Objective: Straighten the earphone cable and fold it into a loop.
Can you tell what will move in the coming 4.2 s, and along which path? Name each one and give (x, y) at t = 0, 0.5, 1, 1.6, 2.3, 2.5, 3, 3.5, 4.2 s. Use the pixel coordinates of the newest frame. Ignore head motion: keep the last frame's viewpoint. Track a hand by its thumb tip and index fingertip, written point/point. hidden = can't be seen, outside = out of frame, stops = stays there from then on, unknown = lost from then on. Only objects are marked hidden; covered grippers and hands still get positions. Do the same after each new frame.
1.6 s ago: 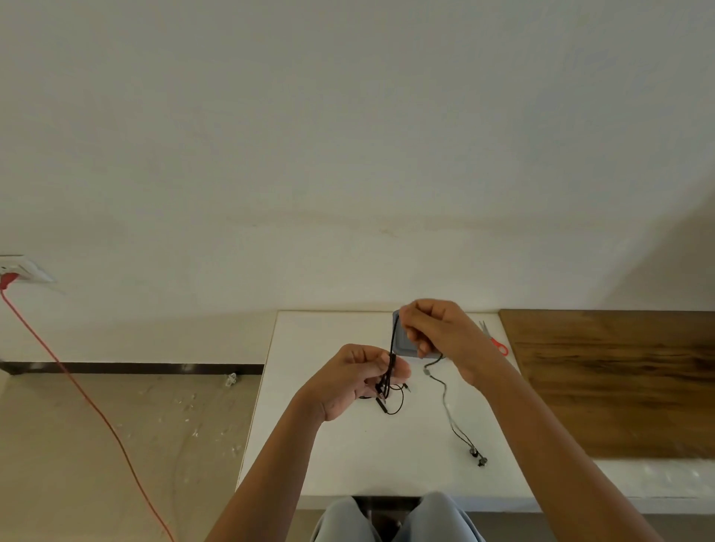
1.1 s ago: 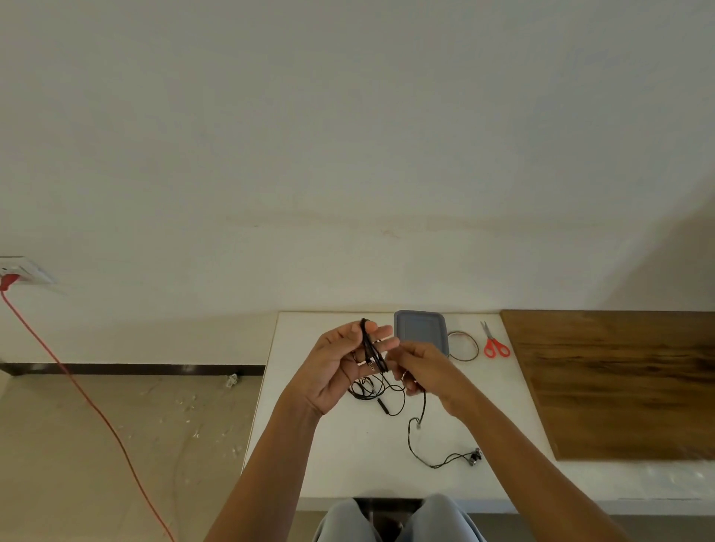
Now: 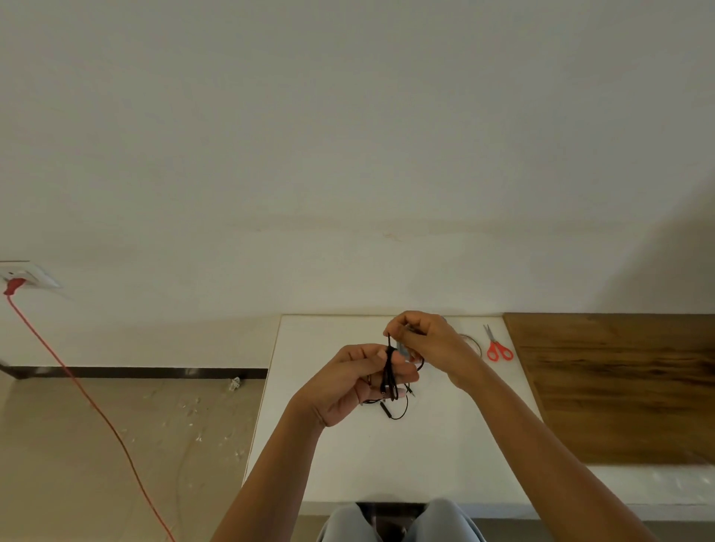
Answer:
black wired earphones: (389, 373) (367, 339) (380, 357) (394, 375) (377, 356) (384, 364) (386, 368) (382, 375) (393, 373)
left hand: (389, 350)/(405, 360) (360, 320)/(374, 326) (380, 341)/(394, 347) (394, 355)/(412, 362) (371, 337)/(386, 339) (381, 343)/(398, 347) (386, 350)/(399, 356) (387, 359)/(401, 364) (381, 349)/(393, 366)
right hand: (390, 330)/(384, 339) (386, 372)/(379, 393) (391, 382)/(392, 393) (398, 317)/(396, 318) (391, 397)/(387, 408) (400, 388)/(398, 397) (388, 350)/(387, 344) (388, 342)/(379, 341) (390, 341)/(385, 343)

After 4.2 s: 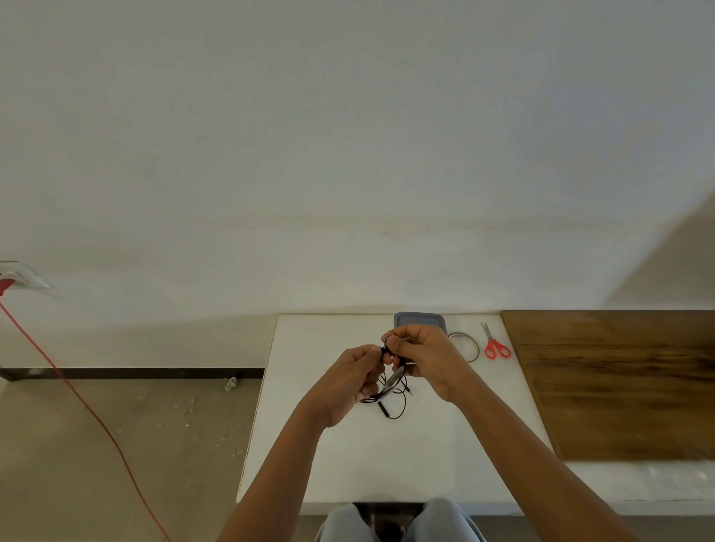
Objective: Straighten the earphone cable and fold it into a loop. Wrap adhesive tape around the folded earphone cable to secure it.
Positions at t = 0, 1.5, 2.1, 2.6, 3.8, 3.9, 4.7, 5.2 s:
black wired earphones: (390, 372) (397, 387) (390, 369) (380, 376) (364, 334) (364, 331) (369, 333) (381, 334)
roll of adhesive tape: (464, 346) (460, 343) (461, 368) (422, 367) (411, 353) (408, 351) (394, 366) (399, 376)
left hand: (378, 348)/(390, 366) (384, 374)/(392, 381) (378, 359)/(389, 367) (377, 363)/(388, 369) (360, 335)/(375, 348) (361, 333)/(373, 345) (361, 336)/(374, 356) (365, 330)/(370, 346)
right hand: (387, 340)/(381, 342) (466, 362)/(464, 353) (453, 383)/(453, 388) (425, 380)/(423, 374) (427, 354)/(419, 319) (429, 344)/(419, 319) (409, 348)/(407, 341) (411, 367)/(415, 352)

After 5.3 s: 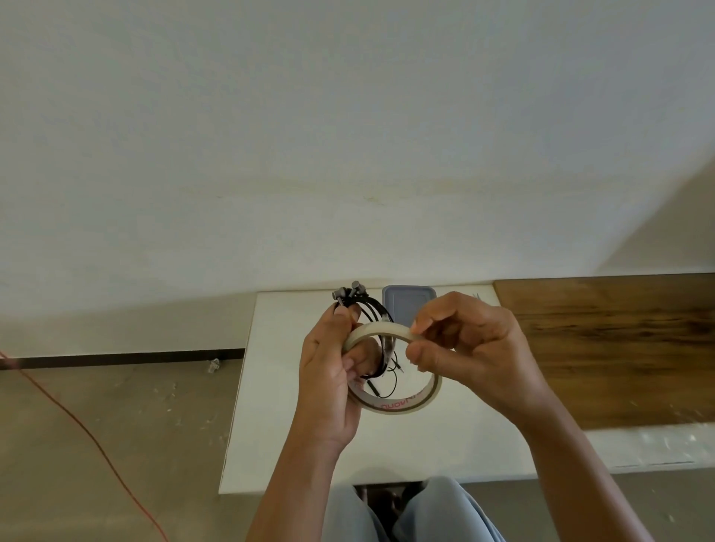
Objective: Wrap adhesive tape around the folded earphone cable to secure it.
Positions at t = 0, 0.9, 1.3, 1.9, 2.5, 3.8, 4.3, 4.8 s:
black wired earphones: (369, 314) (376, 305) (376, 303) (386, 302) (379, 297) (354, 328) (357, 331) (361, 325)
roll of adhesive tape: (392, 368) (403, 356) (401, 354) (413, 367) (423, 380) (382, 313) (380, 310) (380, 304)
left hand: (348, 311)/(357, 325) (362, 293)/(370, 316) (356, 295)/(368, 318) (370, 302)/(389, 328) (383, 306)/(397, 315) (402, 337)/(388, 318) (397, 336)/(383, 321) (399, 329)/(386, 322)
right hand: (408, 351)/(414, 337) (412, 327)/(427, 327) (415, 318)/(428, 322) (418, 324)/(432, 319) (410, 328)/(446, 324) (402, 320)/(374, 319) (394, 320)/(368, 321) (396, 315)/(374, 317)

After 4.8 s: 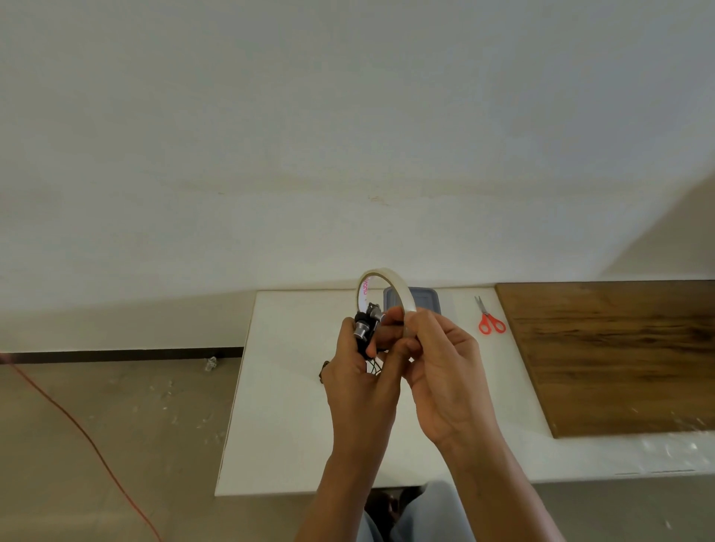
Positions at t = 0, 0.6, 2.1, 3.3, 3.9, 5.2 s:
black wired earphones: (366, 329) (362, 327) (367, 327) (373, 308) (347, 299) (344, 290)
roll of adhesive tape: (387, 307) (386, 306) (391, 305) (400, 381) (381, 367) (383, 363)
left hand: (406, 334)/(392, 327) (403, 332)/(389, 324) (411, 332)/(403, 322) (385, 313)/(371, 331) (377, 316)/(345, 326) (367, 316)/(334, 318)
right hand: (403, 319)/(380, 321) (402, 321)/(379, 320) (411, 323)/(386, 322) (404, 345)/(404, 374) (404, 344)/(390, 365) (407, 345)/(371, 358)

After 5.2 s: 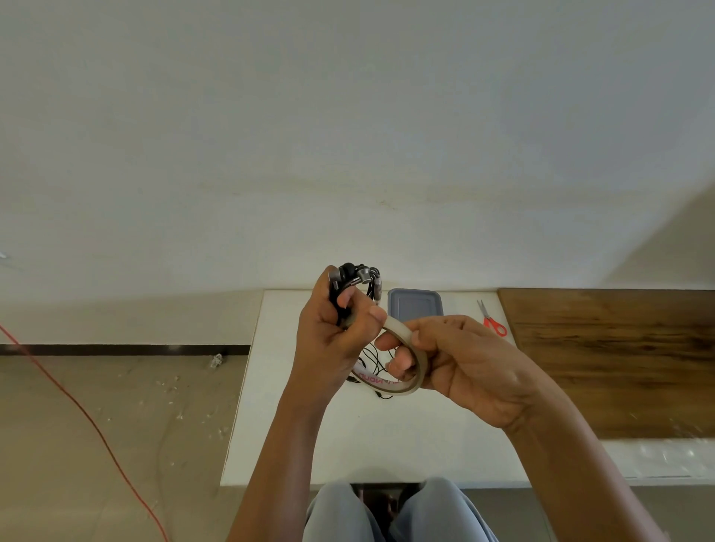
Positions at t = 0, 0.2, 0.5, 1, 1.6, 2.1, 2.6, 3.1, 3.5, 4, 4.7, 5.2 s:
black wired earphones: (353, 286) (354, 286) (356, 285) (358, 282) (357, 297) (353, 302) (356, 305) (366, 292) (393, 267) hidden hidden hidden
roll of adhesive tape: (388, 354) (389, 354) (393, 356) (396, 354) (397, 364) (394, 372) (399, 376) (419, 370) (502, 390) hidden hidden hidden
left hand: (374, 311)/(343, 312) (376, 310)/(341, 312) (377, 309)/(344, 313) (376, 308)/(344, 309) (377, 322)/(360, 320) (376, 328)/(354, 329) (387, 332)/(366, 331) (399, 321)/(376, 326) (438, 307)/(396, 315) unknown
right hand: (411, 338)/(377, 350) (412, 339)/(379, 352) (414, 342)/(383, 354) (417, 348)/(387, 357) (404, 341)/(387, 363) (417, 354)/(379, 370) (410, 347)/(382, 373) (438, 349)/(399, 368) (526, 366)/(474, 376) unknown

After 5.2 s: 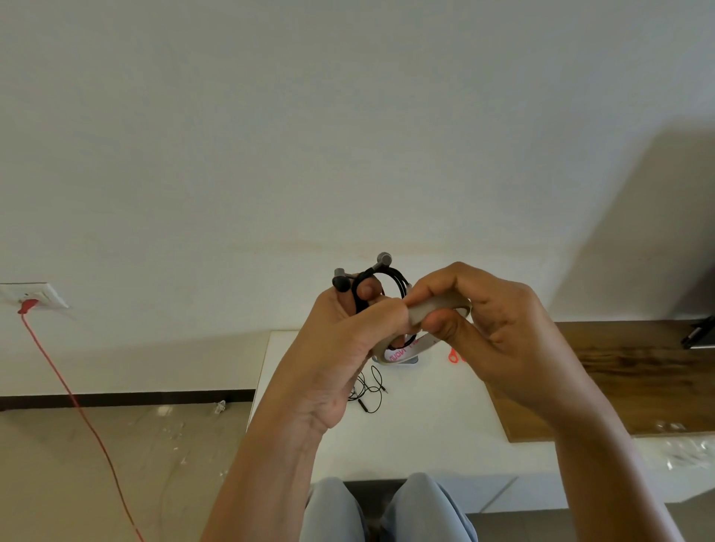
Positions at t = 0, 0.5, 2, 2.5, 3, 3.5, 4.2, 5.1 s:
black wired earphones: (377, 286) (376, 289) (372, 301) (372, 302) (372, 303) (377, 303) (371, 309) (356, 301)
roll of adhesive tape: (421, 326) (418, 329) (418, 329) (413, 334) (411, 340) (416, 333) (402, 344) (387, 346)
left hand: (396, 323)/(368, 307) (390, 334)/(368, 307) (387, 342)/(370, 321) (393, 336)/(390, 333) (394, 334)/(387, 317) (397, 345)/(404, 327) (395, 337)/(370, 330) (373, 327)/(352, 317)
right hand: (415, 311)/(403, 301) (423, 309)/(403, 301) (416, 303)/(459, 285) (412, 310)/(451, 292) (411, 317)/(416, 311) (432, 291)/(423, 290) (421, 322)/(413, 337) (416, 344)/(392, 348)

